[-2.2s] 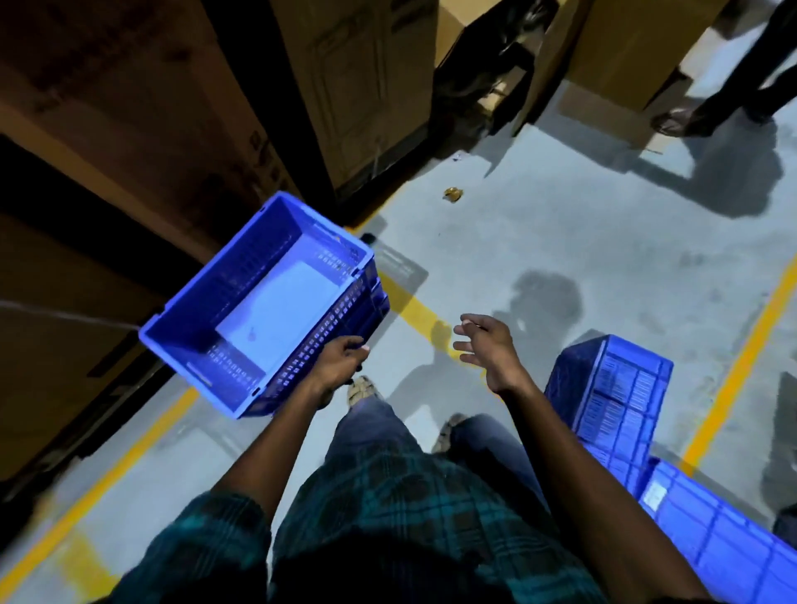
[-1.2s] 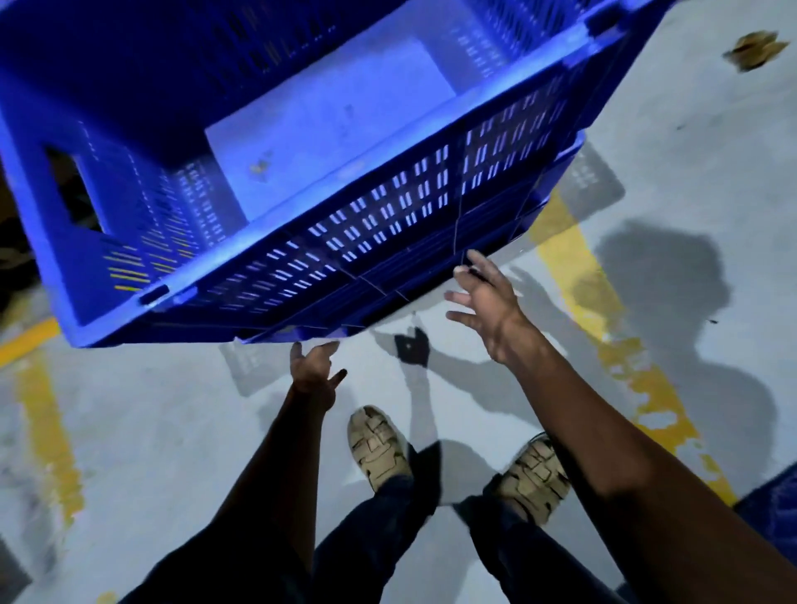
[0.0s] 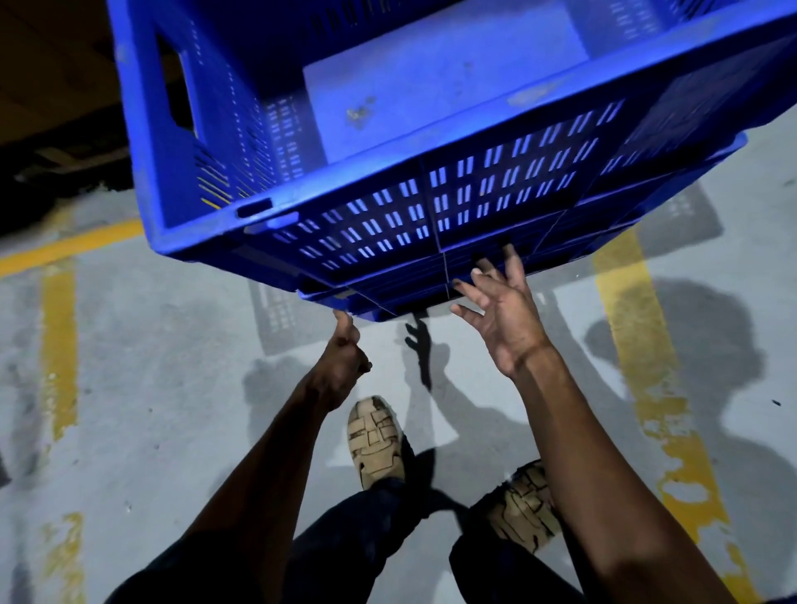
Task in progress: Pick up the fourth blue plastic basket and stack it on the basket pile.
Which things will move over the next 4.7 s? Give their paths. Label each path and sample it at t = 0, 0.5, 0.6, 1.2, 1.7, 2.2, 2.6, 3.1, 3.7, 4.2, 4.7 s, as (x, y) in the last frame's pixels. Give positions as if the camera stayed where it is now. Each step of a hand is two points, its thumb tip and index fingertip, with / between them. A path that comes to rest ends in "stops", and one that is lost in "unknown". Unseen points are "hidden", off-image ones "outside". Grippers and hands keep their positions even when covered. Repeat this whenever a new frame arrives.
left hand: (363, 356)/(337, 303) (368, 307)/(369, 311) (361, 306)/(364, 307) (425, 398)/(428, 411) outside outside outside outside outside unknown
right hand: (472, 276)/(501, 243) (503, 282)/(504, 260) (507, 280)/(510, 258) (519, 378)/(517, 359) outside outside outside outside outside unknown

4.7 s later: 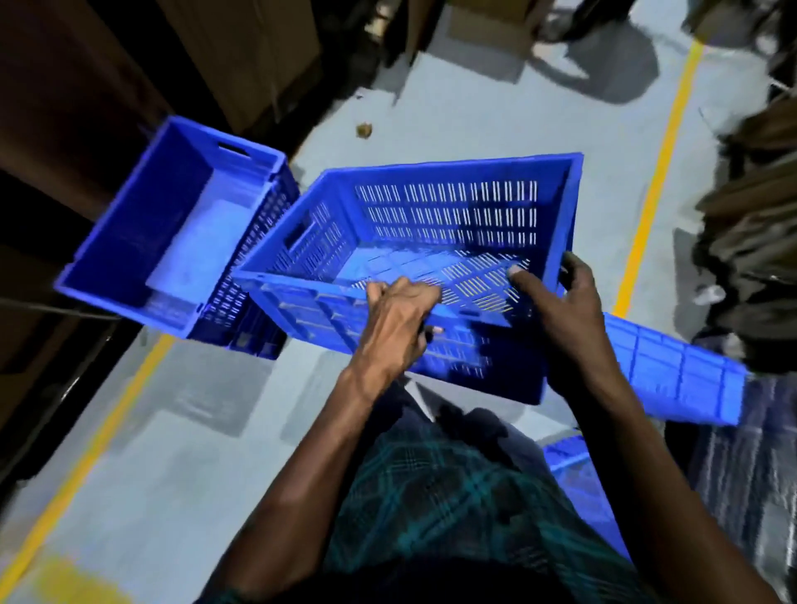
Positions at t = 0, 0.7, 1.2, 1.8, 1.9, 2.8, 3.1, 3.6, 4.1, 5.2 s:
blue plastic basket: (423, 268) (389, 223) (352, 173) (222, 182) (212, 175) (202, 214) (195, 217) (191, 218) (159, 181) (145, 178)
left hand: (427, 337)/(426, 316) (427, 362)/(411, 350) (259, 311)/(263, 317) (132, 316)/(129, 326) (109, 310)/(110, 321) (59, 270)/(48, 281) (59, 263)/(67, 285) (96, 283)/(84, 310) (74, 271)/(80, 269) (83, 283)/(72, 292)
right hand: (510, 265)/(539, 254) (518, 225)/(552, 150) (409, 192)/(365, 73) (201, 57)/outside (194, 19)/outside (249, 63)/(237, 43) (228, 89)/(212, 72) (272, 105)/(271, 103) (231, 57)/(226, 61) (235, 90)/(228, 79)

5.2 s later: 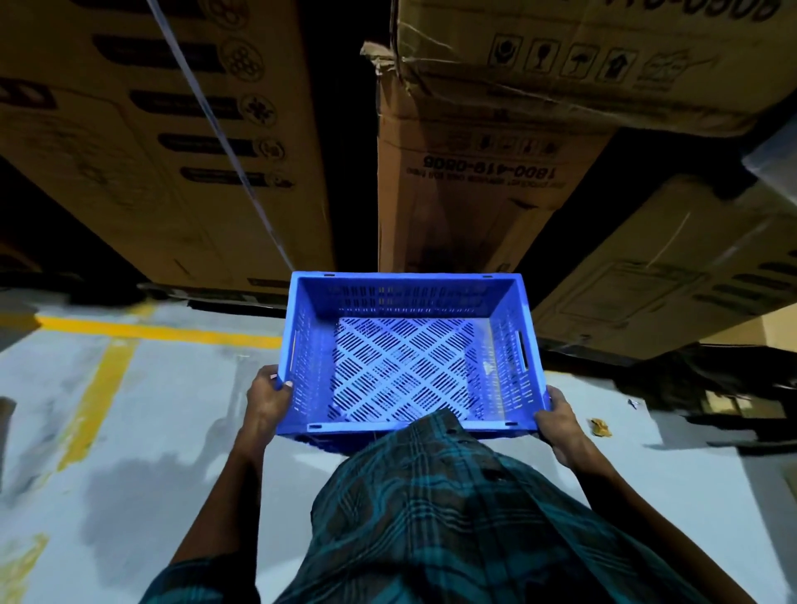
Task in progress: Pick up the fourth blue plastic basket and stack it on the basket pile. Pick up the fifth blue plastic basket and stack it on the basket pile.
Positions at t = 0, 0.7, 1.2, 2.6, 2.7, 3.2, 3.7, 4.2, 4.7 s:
blue plastic basket: (408, 357) (409, 352) (414, 351) (409, 320) stops
left hand: (290, 384)/(282, 374) (279, 396)/(270, 402) (278, 403)/(274, 399) (379, 511)/(368, 477) (420, 559)/(413, 516) outside outside outside outside
right hand: (525, 414)/(535, 392) (522, 416)/(528, 387) (527, 426)/(524, 403) outside outside outside outside outside outside

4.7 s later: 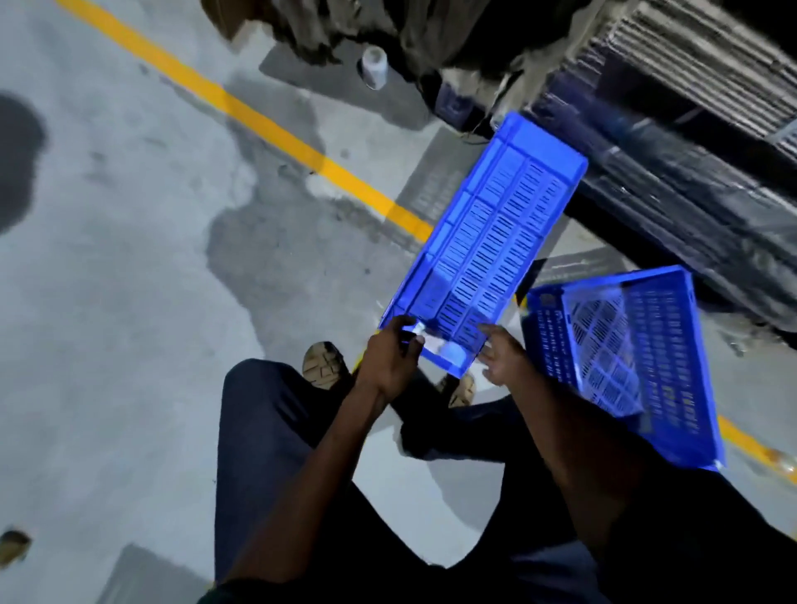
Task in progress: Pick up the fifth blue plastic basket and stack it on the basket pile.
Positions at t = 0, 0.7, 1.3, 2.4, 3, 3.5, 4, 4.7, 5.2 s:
blue plastic basket with white label: (486, 243) (398, 242) (260, 417) hidden hidden hidden hidden hidden hidden
left hand: (418, 339)/(413, 322) (317, 333)/(303, 309) outside unknown
right hand: (473, 323)/(471, 329) (438, 273)/(437, 284) (414, 432)/(413, 470) unknown

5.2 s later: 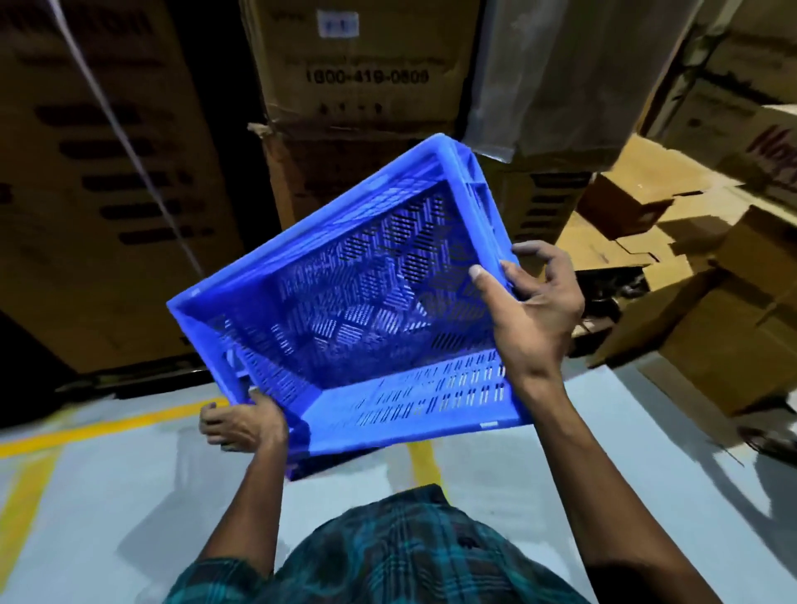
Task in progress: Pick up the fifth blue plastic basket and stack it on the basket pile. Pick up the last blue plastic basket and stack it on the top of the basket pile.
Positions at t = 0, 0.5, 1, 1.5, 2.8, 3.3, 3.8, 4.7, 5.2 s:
blue plastic basket with white label: (367, 311) (299, 234) (283, 257) (297, 253) (313, 254) (307, 257) (309, 260) (293, 258) (293, 258)
left hand: (255, 390)/(223, 407) (178, 279)/(166, 291) (181, 275)/(169, 284) (195, 274)/(184, 276) (211, 278)/(202, 281) (223, 282)/(203, 283) (253, 292)/(236, 290) (369, 389)/(382, 375) (378, 593)/(400, 592)
right hand: (479, 269)/(515, 252) (422, 184)/(439, 185) (395, 225)/(396, 224) (398, 234)/(398, 233) (402, 237)/(405, 231) (407, 248)/(410, 241) (406, 268)/(427, 266) (431, 397)/(453, 391) outside

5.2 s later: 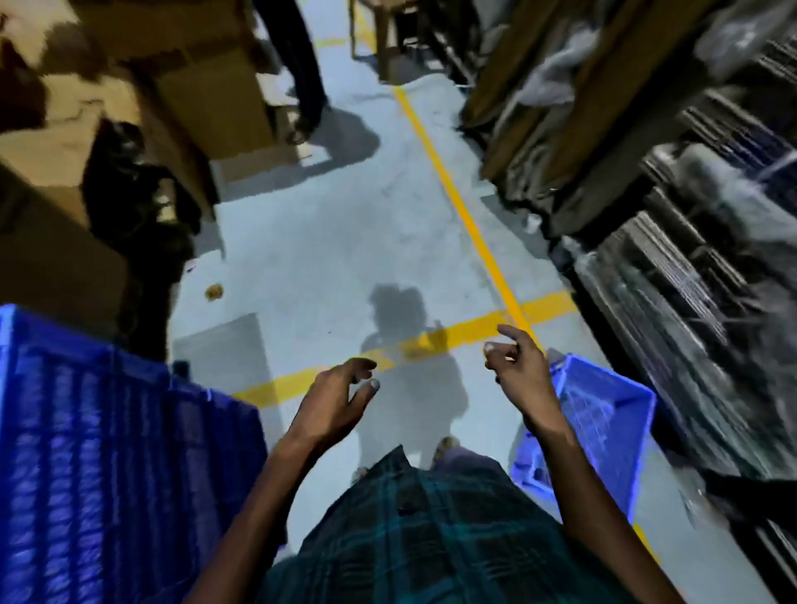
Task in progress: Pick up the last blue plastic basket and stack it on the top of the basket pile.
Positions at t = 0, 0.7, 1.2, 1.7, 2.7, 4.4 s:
blue perforated plastic basket: (588, 436) (588, 436) (587, 429) (578, 411) (541, 304) (387, 300)
left hand: (375, 381)/(374, 367) (575, 383)/(569, 382) (542, 410)/(545, 401) (536, 388)/(535, 383) (523, 280)/(516, 266) (381, 300)/(345, 344)
right hand: (486, 348)/(494, 329) (575, 425)/(573, 431) (527, 439)/(539, 448) (551, 420)/(549, 428) (591, 306)/(594, 290) (487, 255)/(490, 268)

